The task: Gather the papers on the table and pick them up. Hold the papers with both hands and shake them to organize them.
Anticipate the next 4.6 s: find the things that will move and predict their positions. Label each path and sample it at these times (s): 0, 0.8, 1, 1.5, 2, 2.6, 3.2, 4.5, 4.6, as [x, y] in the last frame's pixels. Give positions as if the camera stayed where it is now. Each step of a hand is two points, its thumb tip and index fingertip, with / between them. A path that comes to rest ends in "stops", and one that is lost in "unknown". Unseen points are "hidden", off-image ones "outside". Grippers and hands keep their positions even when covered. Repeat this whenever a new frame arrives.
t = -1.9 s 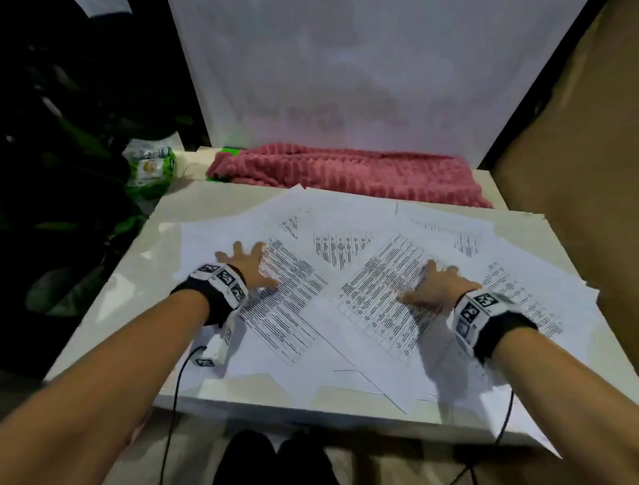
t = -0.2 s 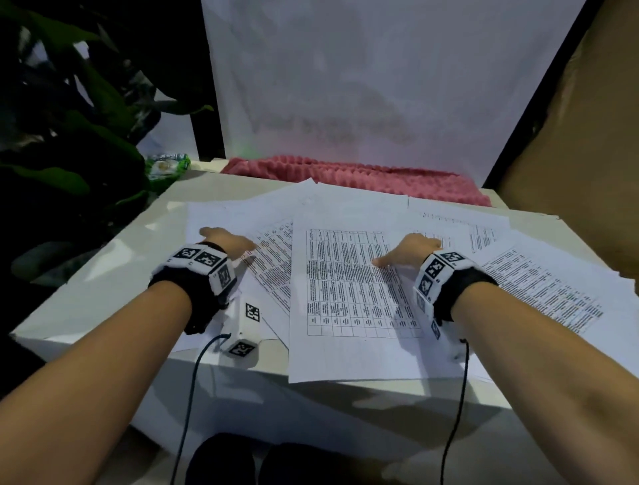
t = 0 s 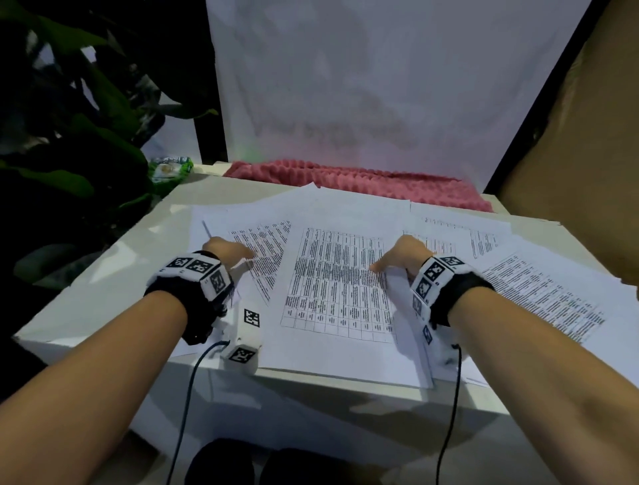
stack of printed papers: [324, 278] [311, 227] [301, 237] [259, 127] [338, 129] [348, 129] [353, 114] [359, 161] [364, 160]
left hand: [255, 258]/[232, 256] [267, 230]/[262, 222] [247, 232]/[260, 228] [205, 139]/[192, 144] [305, 144]/[297, 157] [318, 111]/[264, 122] [330, 76]/[299, 65] [330, 131]/[311, 128] [343, 117]/[319, 114]
right hand: [371, 270]/[393, 267] [375, 260]/[399, 253] [381, 275]/[397, 262] [393, 155]/[381, 192] [376, 130]/[398, 124] [406, 109]/[427, 128] [395, 89]/[415, 99] [425, 86]/[419, 108] [442, 60]/[425, 71]

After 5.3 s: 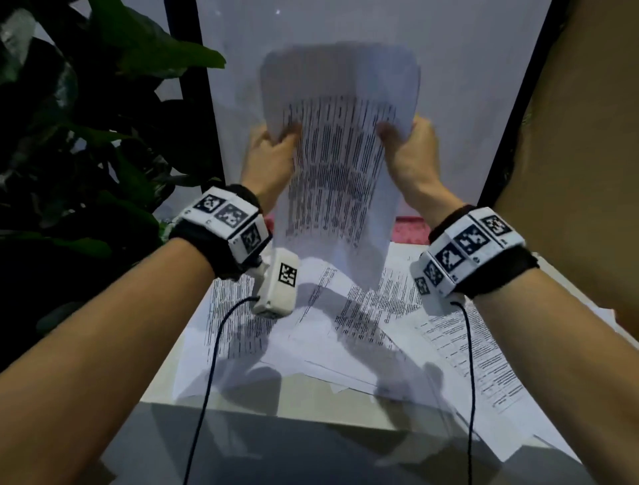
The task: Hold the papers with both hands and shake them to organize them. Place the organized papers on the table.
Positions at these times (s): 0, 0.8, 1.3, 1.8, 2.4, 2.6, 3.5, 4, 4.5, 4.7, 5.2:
stack of printed papers: [334, 165] [328, 224] [329, 226] [330, 224] [332, 224] [331, 225] [320, 231] [311, 230] [316, 233] [317, 232] [321, 236]
bunch of printed sheets: [484, 360] [484, 360] [484, 360] [484, 360] [484, 360] [484, 360] [504, 362] [496, 355] stops
left hand: [298, 123]/[304, 125] [306, 216]/[287, 207] [305, 167]/[281, 169] [297, 134]/[270, 151] [295, 102]/[294, 138] [308, 210]/[289, 226] [287, 230]/[288, 238] [279, 233]/[269, 232] [286, 234]/[286, 234] [285, 235]/[289, 239] [291, 237]/[292, 242]
right hand: [378, 122]/[382, 138] [357, 205]/[365, 204] [396, 102]/[381, 143] [401, 101]/[395, 134] [365, 162]/[368, 160] [364, 194]/[372, 184] [492, 314]/[518, 312] [491, 341]/[541, 343] [514, 351]/[553, 363] [515, 347]/[557, 364] [520, 347]/[558, 365]

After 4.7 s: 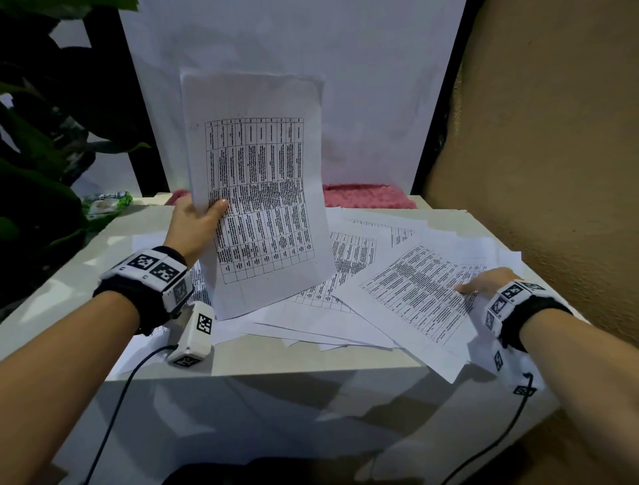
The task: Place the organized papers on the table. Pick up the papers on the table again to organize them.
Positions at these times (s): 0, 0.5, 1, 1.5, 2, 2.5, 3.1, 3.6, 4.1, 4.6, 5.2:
stack of printed papers: [259, 193] [263, 196] [264, 193] [255, 199] [256, 199] [254, 201] [256, 204] [239, 206] [296, 190] [293, 176] [296, 183]
bunch of printed sheets: [429, 295] [429, 296] [427, 295] [423, 266] [422, 265] [417, 267] [456, 152] [344, 166] hidden hidden hidden
left hand: [225, 197]/[229, 201] [231, 199]/[232, 204] [231, 199]/[235, 195] [224, 201]/[225, 200] [221, 203]/[224, 202] [220, 204]/[222, 200] [222, 204]/[223, 206] [236, 208]/[231, 206] [240, 180]/[246, 175] [250, 168]/[234, 156] [261, 174]/[248, 184]
right hand: [446, 290]/[478, 300] [450, 289]/[479, 301] [470, 278]/[486, 285] [462, 257]/[502, 238] [471, 260]/[484, 261] [458, 272]/[471, 276] [499, 157]/[507, 151] [400, 166]/[403, 162] [341, 193]/[343, 180] [332, 158]/[354, 155] [332, 181]/[350, 178]

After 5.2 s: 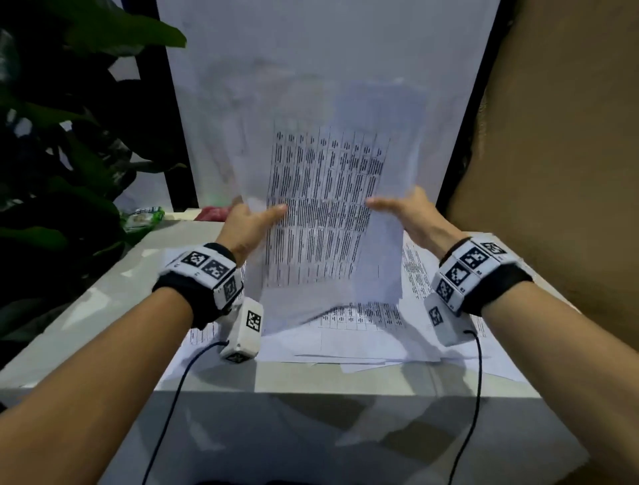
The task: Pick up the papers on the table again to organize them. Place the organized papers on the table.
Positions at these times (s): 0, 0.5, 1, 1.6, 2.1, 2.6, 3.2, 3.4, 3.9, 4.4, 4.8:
stack of printed papers: [324, 205] [319, 202] [327, 208] [329, 206] [331, 206] [329, 193] [279, 216] [277, 217] [270, 218] [271, 220] [269, 223]
bunch of printed sheets: [364, 322] [364, 322] [364, 322] [364, 322] [364, 322] [364, 322] [374, 295] [366, 291] [369, 290] [379, 293] [378, 292]
left hand: [292, 196]/[279, 204] [287, 199]/[272, 191] [299, 179]/[281, 179] [261, 67]/[279, 128] [294, 104]/[296, 120] [289, 196]/[284, 198] [244, 224]/[245, 237] [241, 227]/[241, 237] [234, 228]/[235, 237] [234, 231]/[222, 230] [234, 230]/[227, 234]
right hand: [360, 203]/[377, 201] [353, 198]/[365, 201] [351, 166]/[366, 167] [405, 89]/[388, 121] [397, 88]/[384, 124] [351, 200]/[375, 202] [411, 293]/[438, 295] [393, 301]/[415, 295] [401, 307]/[418, 296] [410, 300]/[426, 299] [396, 306]/[408, 310]

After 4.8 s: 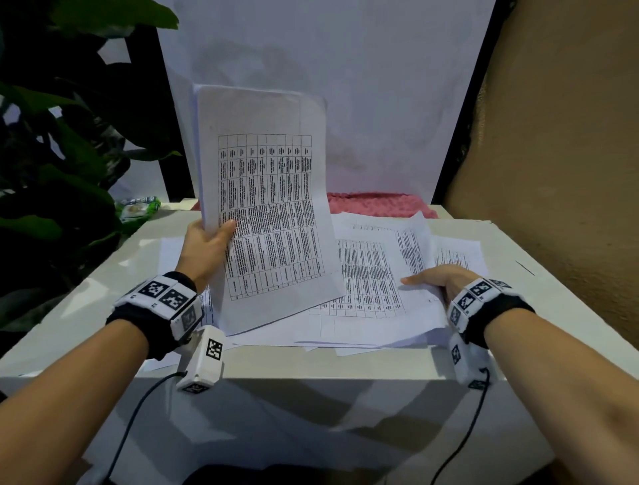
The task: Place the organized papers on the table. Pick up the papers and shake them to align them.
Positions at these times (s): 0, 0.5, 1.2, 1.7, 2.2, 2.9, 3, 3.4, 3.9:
stack of printed papers: [268, 210] [263, 206] [265, 211] [280, 212] [264, 204] [307, 198] [304, 187] [306, 194] [312, 177]
bunch of printed sheets: [377, 278] [402, 223] [408, 240] [470, 201] [389, 131] hidden hidden hidden hidden
left hand: [233, 217]/[225, 221] [231, 216]/[233, 221] [231, 216]/[232, 225] [247, 216]/[248, 223] [266, 216]/[275, 218] [268, 208]/[258, 209] [268, 196]/[248, 199] [276, 211]/[272, 214] [288, 192]/[269, 209]
right hand: [396, 293]/[407, 297] [437, 241]/[457, 236] [441, 257]/[457, 250] [505, 218]/[528, 213] [429, 179]/[426, 169] [362, 214]/[369, 207] [374, 181]/[380, 181] [367, 188]/[374, 180] [363, 177]/[372, 160]

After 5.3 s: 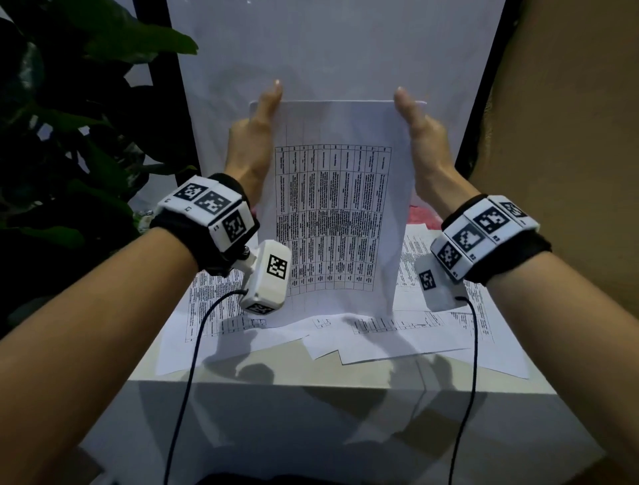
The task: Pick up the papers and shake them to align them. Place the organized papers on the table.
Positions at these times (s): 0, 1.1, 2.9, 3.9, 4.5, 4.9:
stack of printed papers: [332, 212] [333, 218] [367, 217] [394, 215] [387, 223] [394, 216]
loose printed sheets: [218, 310] [224, 297] [279, 283] [312, 280] [317, 277] [304, 287]
left hand: [286, 75]/[293, 113] [219, 302]/[186, 303] [257, 292]/[224, 291] [289, 282]/[269, 294] [316, 301]/[288, 297] [270, 303]/[239, 315]
right hand: [391, 92]/[382, 113] [363, 237]/[366, 241] [394, 233]/[400, 223] [425, 234]/[428, 228] [421, 242]/[420, 241] [424, 237]/[424, 234]

